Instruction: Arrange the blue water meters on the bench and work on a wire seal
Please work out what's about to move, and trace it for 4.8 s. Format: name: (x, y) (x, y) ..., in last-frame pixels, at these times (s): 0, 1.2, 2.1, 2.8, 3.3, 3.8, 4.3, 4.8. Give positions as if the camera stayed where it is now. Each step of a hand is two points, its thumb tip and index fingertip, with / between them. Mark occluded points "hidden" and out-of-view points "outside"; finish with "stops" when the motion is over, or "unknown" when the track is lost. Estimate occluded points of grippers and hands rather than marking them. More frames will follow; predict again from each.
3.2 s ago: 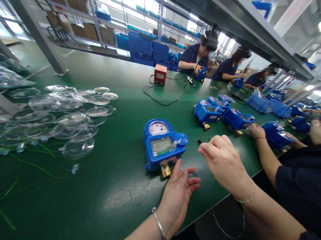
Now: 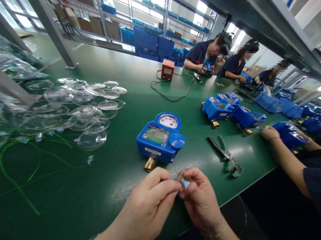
small pale blue seal with green wire: (185, 183) (179, 187) (179, 187) (179, 188) (177, 189) (177, 189) (176, 187) (172, 185)
left hand: (171, 191)/(183, 194) (167, 192)/(168, 182) (168, 192)/(167, 184) (169, 193)/(168, 187) (169, 193)/(170, 187) (170, 194)/(171, 187) (171, 181)/(171, 177) (173, 181)/(173, 185)
right hand: (192, 188)/(187, 177) (179, 202)/(185, 183) (178, 202)/(182, 186) (180, 202)/(185, 186) (177, 204)/(181, 188) (177, 204)/(180, 190) (175, 201)/(186, 177) (173, 196)/(178, 180)

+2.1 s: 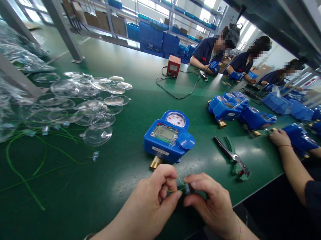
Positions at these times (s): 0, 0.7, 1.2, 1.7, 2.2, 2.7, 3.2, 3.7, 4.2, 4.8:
small pale blue seal with green wire: (187, 189) (188, 189) (185, 191) (186, 191) (184, 189) (180, 186) (180, 185) (181, 188) (181, 190) (179, 190)
left hand: (175, 193)/(175, 184) (176, 194)/(176, 188) (177, 194)/(178, 188) (177, 196)/(179, 188) (179, 182)/(179, 177) (182, 182)/(182, 186) (181, 183)/(186, 184) (179, 187)/(186, 185) (179, 189)/(186, 188) (180, 182)/(179, 205)
right hand: (187, 205)/(192, 188) (188, 204)/(194, 188) (185, 206)/(190, 191) (186, 207)/(190, 192) (184, 204)/(196, 179) (181, 197)/(187, 181) (185, 197)/(178, 193) (185, 197)/(179, 197) (182, 193)/(180, 209) (186, 199)/(184, 205)

